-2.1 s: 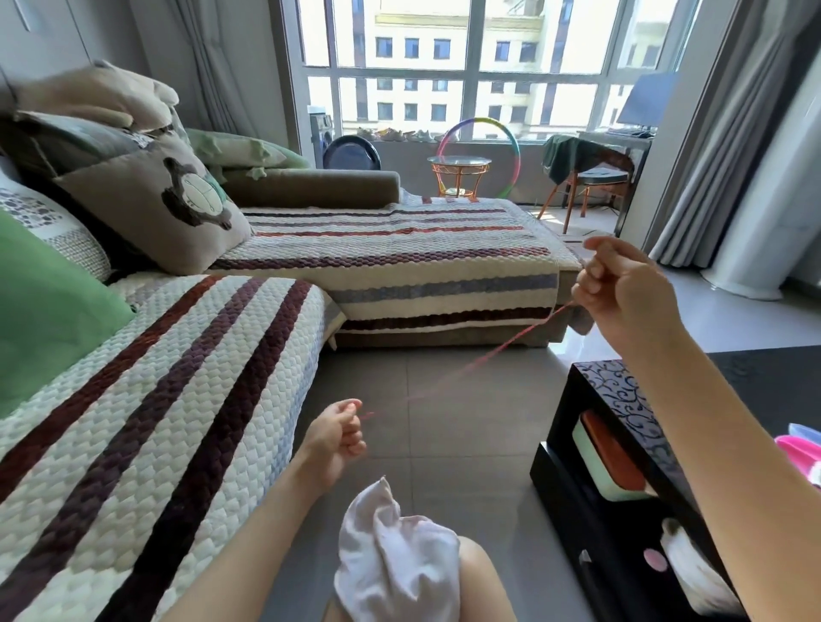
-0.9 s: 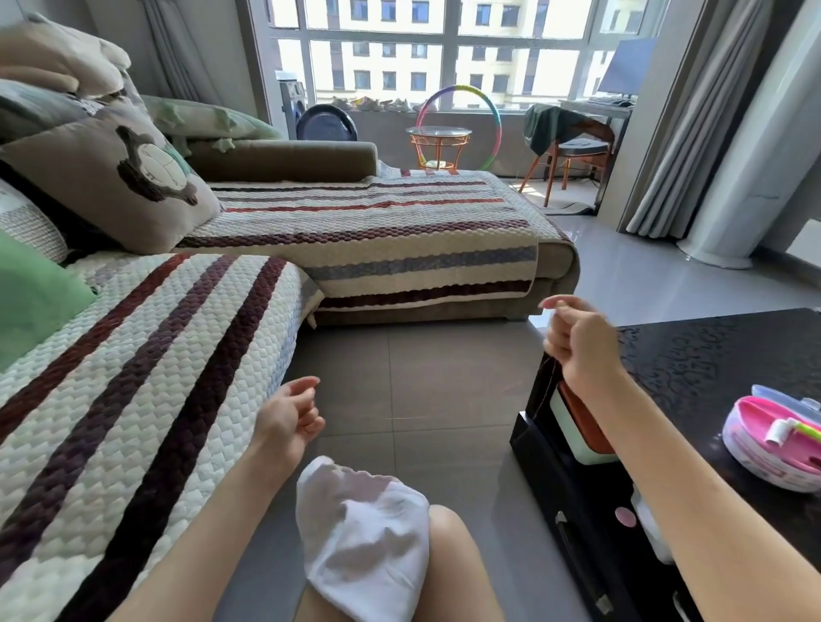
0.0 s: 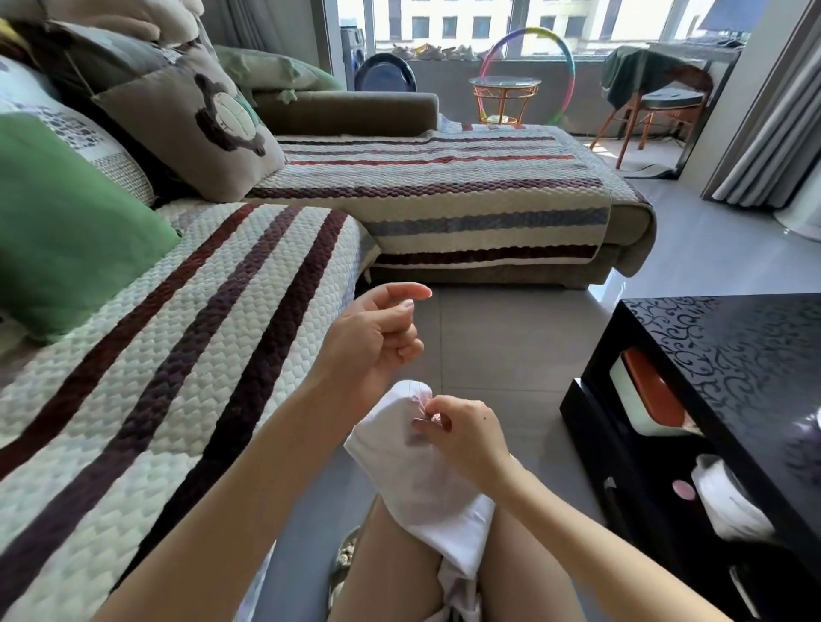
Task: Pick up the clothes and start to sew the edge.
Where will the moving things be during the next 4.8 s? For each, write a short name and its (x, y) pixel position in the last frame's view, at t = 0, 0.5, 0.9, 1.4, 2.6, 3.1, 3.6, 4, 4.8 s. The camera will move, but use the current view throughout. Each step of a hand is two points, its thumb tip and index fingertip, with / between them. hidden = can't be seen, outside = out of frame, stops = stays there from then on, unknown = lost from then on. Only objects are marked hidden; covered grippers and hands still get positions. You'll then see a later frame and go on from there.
pale lilac garment with pink patterned trim: (423, 487) (514, 619) (520, 598) (486, 536) (457, 521) (459, 535) (463, 530) (469, 538) (465, 579)
sewing needle with red thread: (422, 410) (538, 499) (566, 502) (632, 242) (470, 361) (441, 422) (469, 404) (478, 414) (466, 426)
left hand: (411, 313)/(429, 296) (408, 390)/(433, 370) (517, 532)/(526, 519) (453, 479)/(464, 424) (436, 451)/(435, 435) (445, 468)/(436, 431) (417, 443)/(418, 441) (411, 478)/(398, 474) (383, 503)/(379, 524)
right hand: (416, 417)/(424, 418) (541, 513)/(553, 509) (558, 508)/(579, 506) (637, 238)/(644, 225) (470, 359)/(473, 360) (440, 419)/(454, 427) (467, 400)/(474, 415) (480, 411)/(478, 416) (458, 436)/(477, 440)

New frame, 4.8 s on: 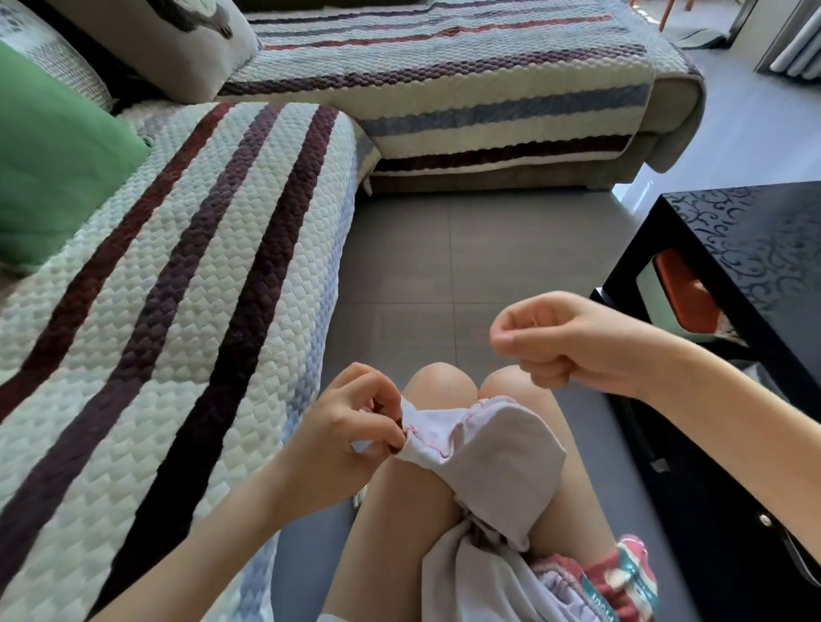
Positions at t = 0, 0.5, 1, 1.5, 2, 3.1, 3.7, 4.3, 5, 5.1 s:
sewing needle with red thread: (494, 342) (466, 406) (487, 404) (519, 434) (514, 417) (514, 422) (506, 420) (486, 412) (607, 349) (620, 342)
left hand: (401, 426)/(398, 446) (362, 423)/(378, 413) (448, 413)/(439, 418) (479, 410)/(482, 421) (494, 429)/(508, 441) (500, 424)/(513, 441) (502, 415)/(514, 428) (508, 409)/(509, 434) (479, 401)/(490, 415) (473, 392)/(485, 403)
right hand: (484, 354)/(508, 358) (459, 407)/(454, 382) (479, 407)/(498, 415) (513, 433)/(538, 445) (521, 409)/(527, 423) (519, 410)/(517, 424) (503, 412)/(503, 418) (497, 410)/(483, 408) (625, 349)/(599, 363) (641, 345)/(610, 360)

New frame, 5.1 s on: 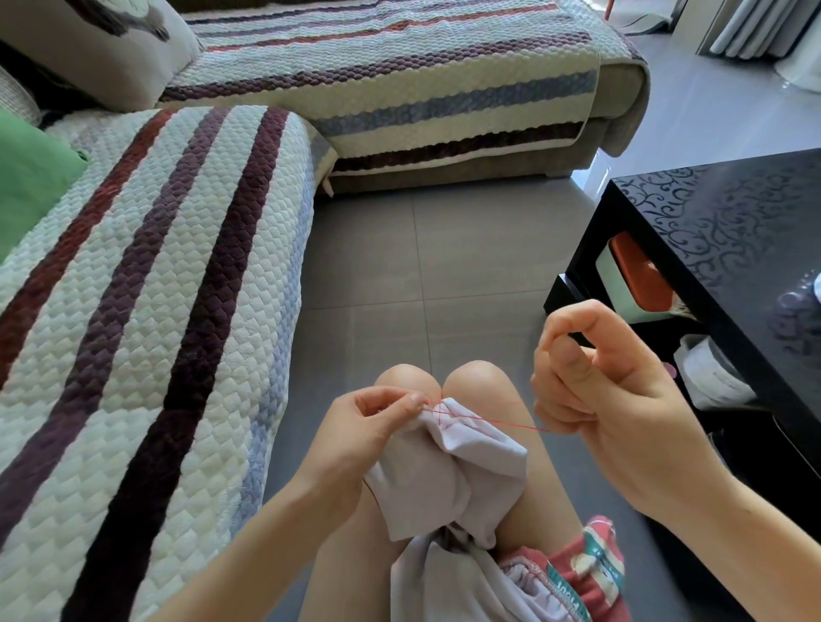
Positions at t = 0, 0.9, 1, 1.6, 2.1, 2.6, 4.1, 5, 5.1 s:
pale lilac garment with pink patterned trim: (459, 507) (453, 473) (453, 473) (453, 473) (453, 473) (455, 475) (426, 465) (414, 469) (415, 474)
sewing needle with red thread: (549, 340) (585, 262) (580, 243) (441, 248) (526, 204) (559, 187) (605, 296) (463, 336) (476, 304)
left hand: (427, 395)/(439, 406) (418, 200)/(380, 225) (435, 176)/(441, 197) (457, 152)/(494, 165) (418, 354)/(435, 339) (459, 402)/(427, 396) (403, 377)/(397, 390) (406, 397)/(402, 399) (411, 404)/(407, 403)
right hand: (565, 342)/(544, 357) (576, 254)/(588, 282) (584, 239)/(580, 264) (457, 305)/(433, 254) (522, 209)/(495, 247) (556, 194)/(532, 228) (610, 293)/(602, 302) (463, 335)/(465, 345) (473, 303)/(477, 312)

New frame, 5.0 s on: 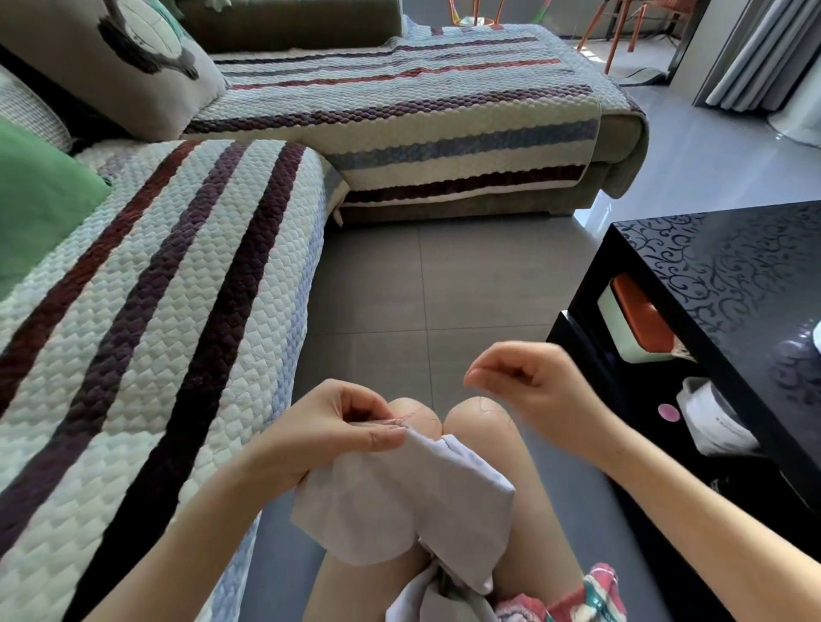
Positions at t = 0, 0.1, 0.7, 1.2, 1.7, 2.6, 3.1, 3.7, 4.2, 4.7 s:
pale lilac garment with pink patterned trim: (417, 513) (417, 519) (415, 534) (414, 539) (413, 523) (413, 505) (422, 512) (432, 544) (448, 533) (445, 514)
sewing needle with red thread: (467, 377) (481, 348) (532, 237) (488, 271) (423, 440) (427, 440) (430, 439) (426, 433) (503, 378) (598, 297)
left hand: (410, 436)/(406, 438) (415, 443)/(411, 442) (416, 455)/(402, 461) (421, 466)/(415, 471) (413, 458)/(418, 464) (424, 452)/(430, 461) (437, 447)/(427, 442) (428, 440)/(438, 445) (417, 414)/(413, 416) (404, 381)/(402, 383)
right hand: (467, 376)/(469, 386) (478, 347)/(482, 356) (534, 230)/(530, 243) (483, 275)/(486, 262) (438, 431)/(434, 442) (424, 438)/(422, 443) (434, 432)/(427, 433) (432, 419)/(432, 429) (493, 373)/(502, 388) (597, 307)/(590, 312)

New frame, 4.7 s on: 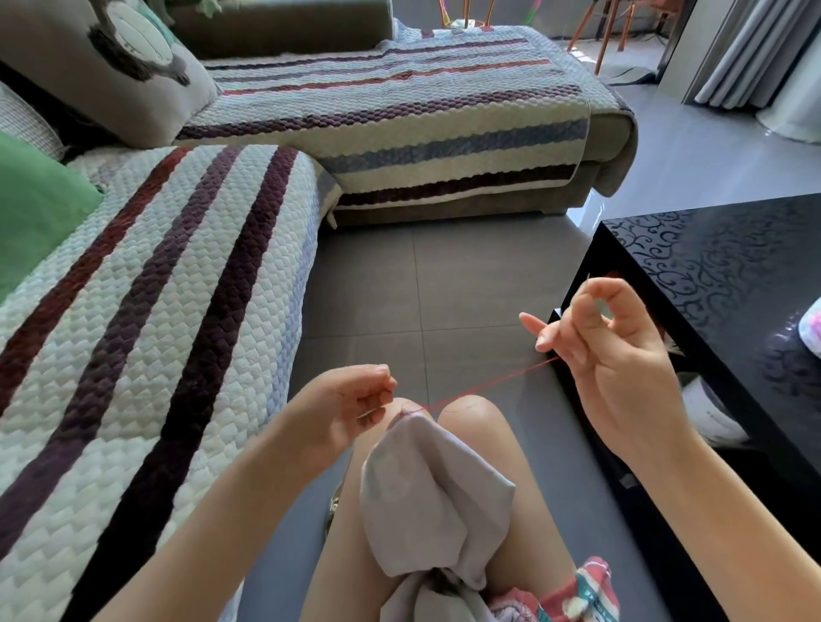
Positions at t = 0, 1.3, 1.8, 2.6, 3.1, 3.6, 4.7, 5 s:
sewing needle with red thread: (581, 292) (548, 271) (624, 138) (414, 300) (437, 242) (548, 194) (434, 418) (476, 354)
left hand: (395, 379)/(392, 381) (345, 313)/(351, 319) (340, 310)/(340, 316) (397, 247)/(411, 258) (403, 270)/(402, 278) (447, 405)/(438, 416) (423, 417)/(423, 432) (420, 440)/(419, 425)
right hand: (580, 302)/(574, 307) (545, 280)/(538, 290) (614, 150)/(612, 168) (433, 302)/(429, 313) (438, 252)/(435, 266) (540, 196)/(529, 209) (439, 422)/(432, 425) (475, 355)/(478, 366)

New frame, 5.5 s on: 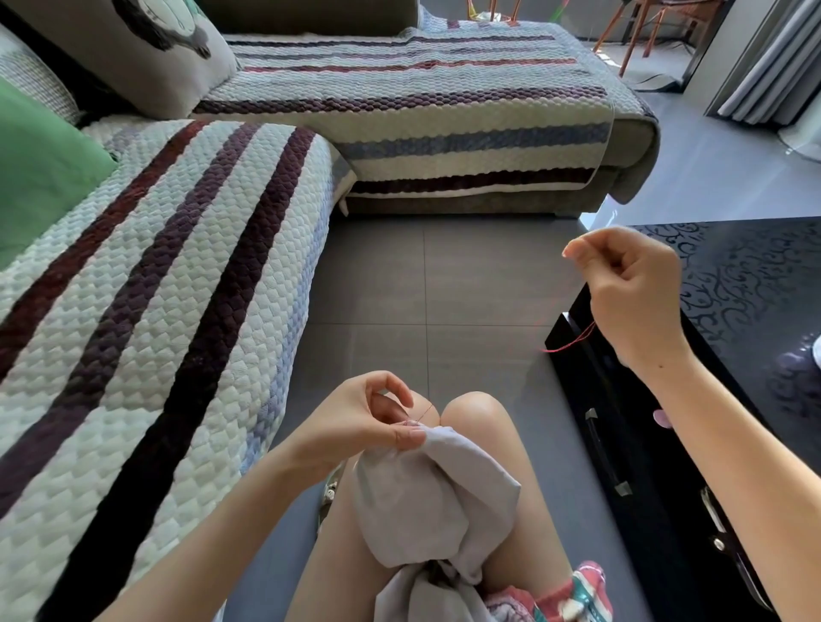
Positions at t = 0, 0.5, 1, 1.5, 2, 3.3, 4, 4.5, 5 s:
pale lilac garment with pink patterned trim: (436, 523) (437, 529) (437, 535) (430, 558) (435, 559) (444, 452) stops
sewing needle with red thread: (566, 251) (583, 224) (492, 257) (433, 472) (437, 446) (572, 42) (550, 66) (579, 72) (587, 71)
left hand: (426, 438)/(412, 410) (432, 455)/(420, 420) (443, 460)/(435, 439) (415, 461)/(425, 453) (441, 489)/(429, 452) (479, 216)/(484, 220) (548, 209)/(551, 221) (512, 229)/(498, 238) (482, 231)/(474, 245)
right hand: (567, 245)/(560, 257) (586, 221)/(583, 244) (493, 252)/(492, 256) (429, 472)/(446, 483) (433, 451)/(444, 457) (557, 70)/(593, 75) (540, 100)/(555, 102) (564, 112)/(577, 108) (581, 101)/(589, 107)

